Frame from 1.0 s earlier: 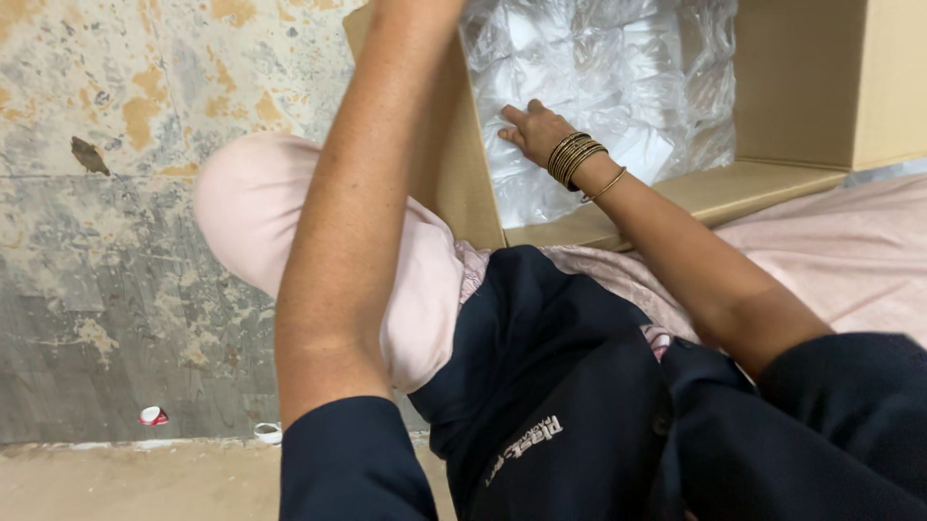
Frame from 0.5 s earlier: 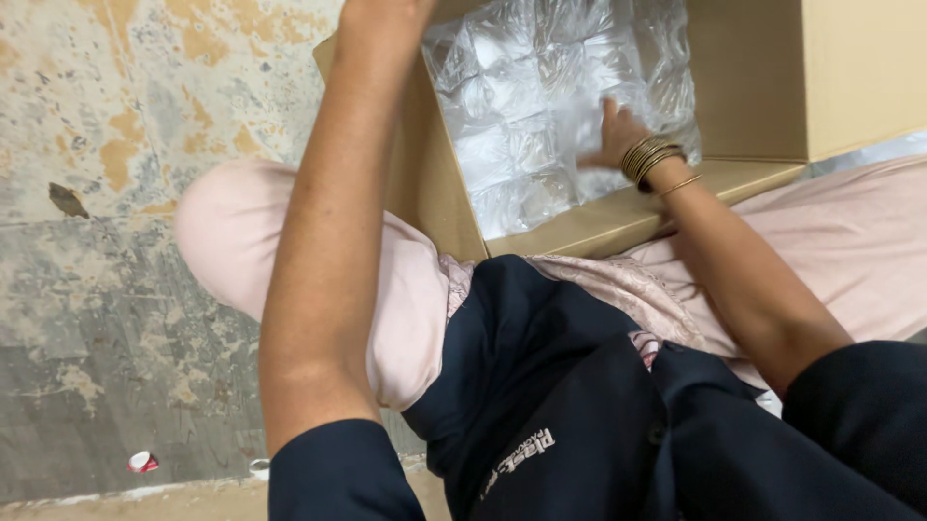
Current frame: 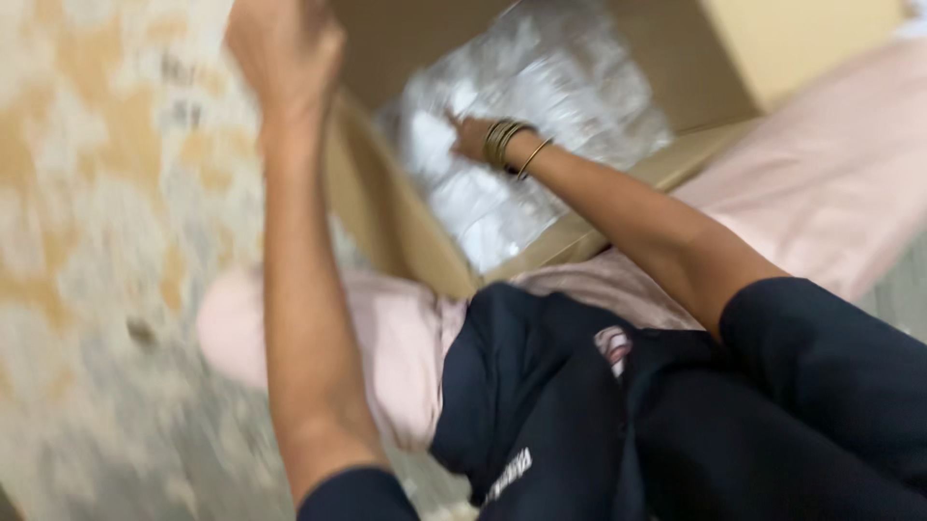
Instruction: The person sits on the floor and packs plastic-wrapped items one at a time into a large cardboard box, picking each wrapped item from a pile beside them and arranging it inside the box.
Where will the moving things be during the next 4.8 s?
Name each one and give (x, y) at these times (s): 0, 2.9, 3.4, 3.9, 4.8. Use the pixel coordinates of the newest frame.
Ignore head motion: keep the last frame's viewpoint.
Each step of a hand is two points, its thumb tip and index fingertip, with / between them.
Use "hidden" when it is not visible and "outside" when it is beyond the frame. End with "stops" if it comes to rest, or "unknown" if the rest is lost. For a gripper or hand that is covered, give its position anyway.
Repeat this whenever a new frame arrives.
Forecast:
plastic-wrapped clear container: hidden (455, 133) (312, 175) (282, 170) (341, 183)
plastic-wrapped clear container: hidden outside outside outside (353, 96)
left hand: (315, 5)/(303, 8) (429, 137)/(405, 113) (285, 192)/(279, 174) (243, 225)/(251, 183) (312, 229)/(319, 210)
right hand: (430, 160)/(425, 95) outside unknown

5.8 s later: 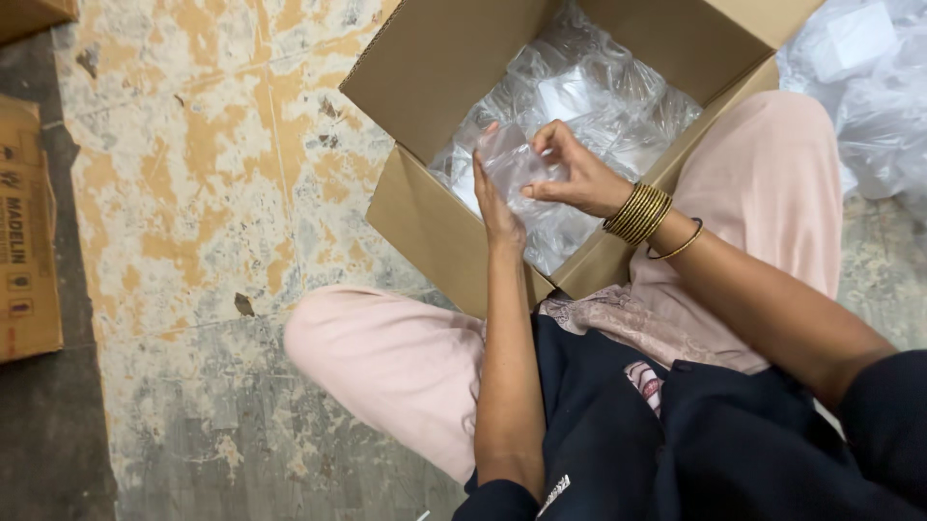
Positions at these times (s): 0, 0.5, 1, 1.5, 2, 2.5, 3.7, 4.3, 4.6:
plastic-wrapped clear container: (514, 166) (511, 159) (508, 165) (514, 169) (511, 165) (498, 156) (509, 164) (514, 161) (511, 155)
left hand: (469, 158)/(494, 134) (516, 173)/(498, 132) (496, 160)/(488, 128) (494, 167)/(485, 137) (492, 163)/(484, 129) (448, 169)/(465, 137) (493, 160)/(485, 129) (487, 162)/(479, 128) (494, 159)/(485, 128)
right hand: (520, 195)/(532, 152) (539, 193)/(546, 160) (542, 201)/(548, 150) (537, 205)/(540, 148) (542, 142)/(545, 113) (626, 70)/(607, 86) (539, 162)/(536, 134) (542, 150)/(539, 124) (534, 192)/(533, 133)

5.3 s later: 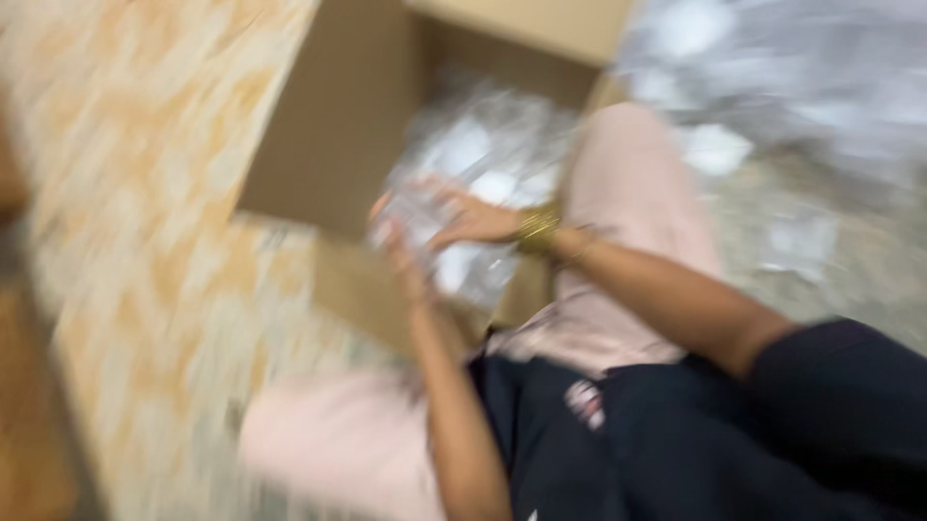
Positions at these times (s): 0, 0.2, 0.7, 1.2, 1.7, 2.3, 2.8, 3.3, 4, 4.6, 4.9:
plastic-wrapped clear container: (413, 217) (407, 224) (411, 222) (414, 214) (418, 217) (423, 228) (400, 228) (392, 228) (487, 143) (460, 192) (492, 155)
left hand: (390, 223)/(385, 200) (393, 221)/(385, 196) (396, 216)/(392, 183) (394, 214)/(388, 188) (392, 219)/(384, 190) (413, 216)/(401, 201) (384, 227)/(385, 214) (383, 228)/(388, 219) (526, 257)/(506, 244) (560, 304)/(553, 292) (443, 241)/(412, 232)
right hand: (433, 245)/(414, 182) (417, 254)/(395, 184) (405, 247)/(391, 186) (424, 237)/(403, 183) (428, 249)/(403, 185) (442, 261)/(398, 191) (429, 243)/(408, 194) (421, 236)/(411, 195) (499, 187)/(501, 143) (472, 206)/(477, 166) (499, 169)/(510, 134)

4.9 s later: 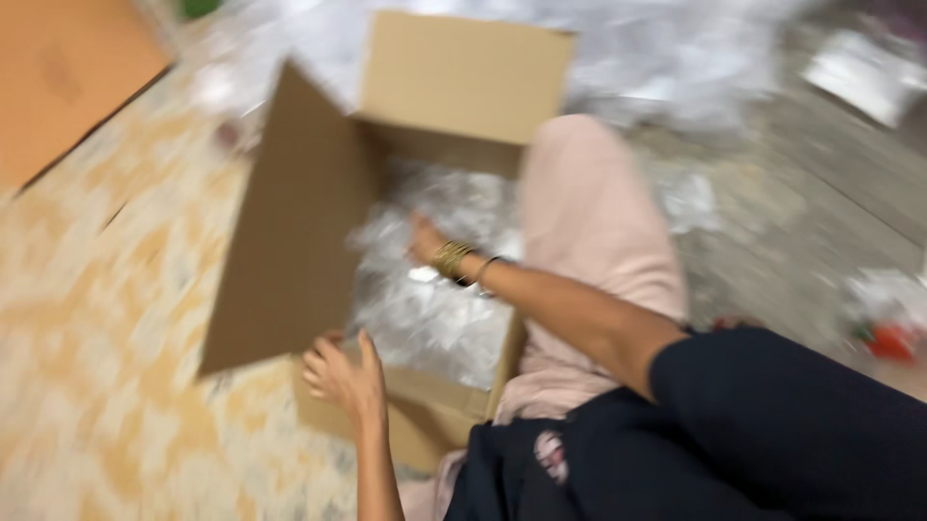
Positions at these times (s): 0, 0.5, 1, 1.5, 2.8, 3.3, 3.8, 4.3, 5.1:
plastic-wrapped clear container: (391, 234) (374, 247) (367, 309) (370, 322) hidden hidden hidden hidden hidden
plastic-wrapped clear container: hidden hidden hidden hidden (352, 241) (339, 319) (341, 314) (343, 307) (343, 317)
left hand: (374, 334)/(341, 338) (339, 345)/(292, 351) (350, 347)/(303, 351) (349, 350)/(304, 352) (369, 303)/(294, 318) (296, 347)/(284, 291) (288, 322)/(310, 280) (316, 301)/(310, 274) (318, 326)/(317, 274)
right hand: (403, 244)/(401, 209) (375, 246)/(380, 207) (358, 308)/(349, 274) (371, 317)/(367, 284) (357, 264)/(372, 236) (363, 281)/(346, 263) (359, 288)/(349, 266) (375, 333)/(329, 258) (385, 327)/(337, 268)

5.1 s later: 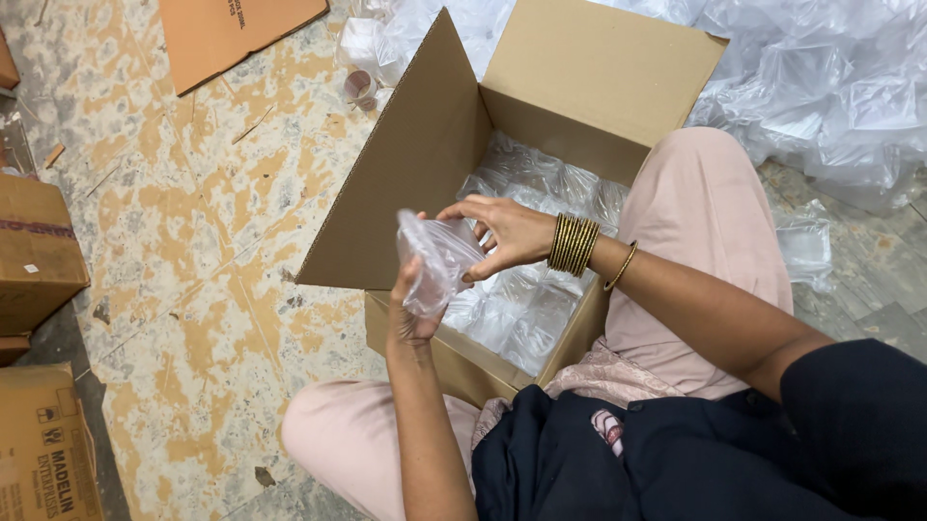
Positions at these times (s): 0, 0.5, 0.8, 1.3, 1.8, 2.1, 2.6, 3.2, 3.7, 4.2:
plastic-wrapped clear container: (436, 262) (436, 257) (432, 247) (434, 251) (432, 253) (428, 251) (430, 254) (435, 252) (470, 212) (457, 243)
left hand: (417, 262)/(421, 218) (434, 246)/(408, 212) (435, 245)/(412, 212) (415, 242)/(416, 213) (409, 241)/(416, 217) (402, 242)/(411, 222) (403, 244)/(413, 222) (426, 236)/(406, 223) (385, 266)/(355, 266) (431, 300)/(378, 300)
right hand: (472, 281)/(442, 217) (463, 272)/(443, 211) (456, 265)/(437, 205) (447, 265)/(434, 207) (444, 264)/(435, 215) (441, 261)/(434, 216) (442, 266)/(432, 219) (452, 284)/(429, 224) (465, 214)/(477, 178) (446, 247)/(452, 215)

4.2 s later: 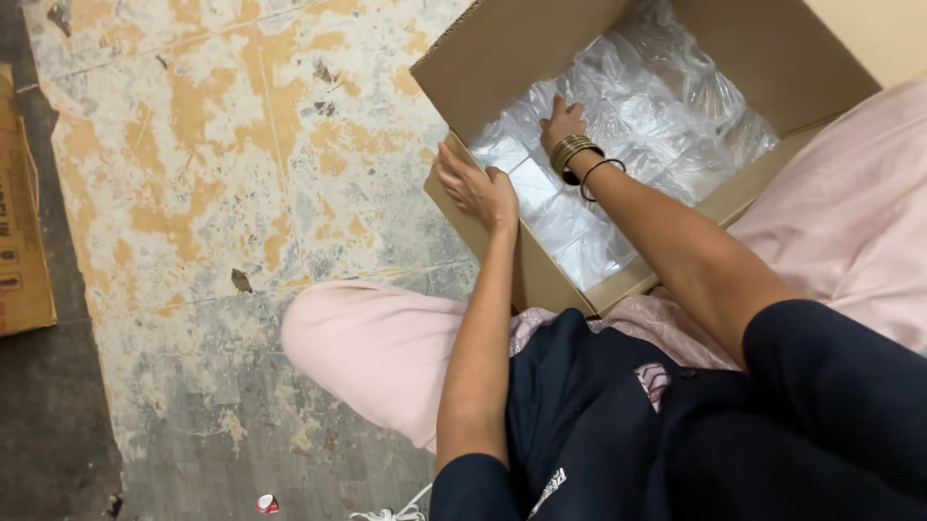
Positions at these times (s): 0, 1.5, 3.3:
plastic-wrapped clear container: hidden (831, 161) (444, 131)
left hand: (488, 169)/(433, 144) (536, 149)/(522, 102) (428, 124)/(403, 87)
right hand: (531, 114)/(552, 78) (759, 171)/(810, 127) (655, 87)/(683, 35)

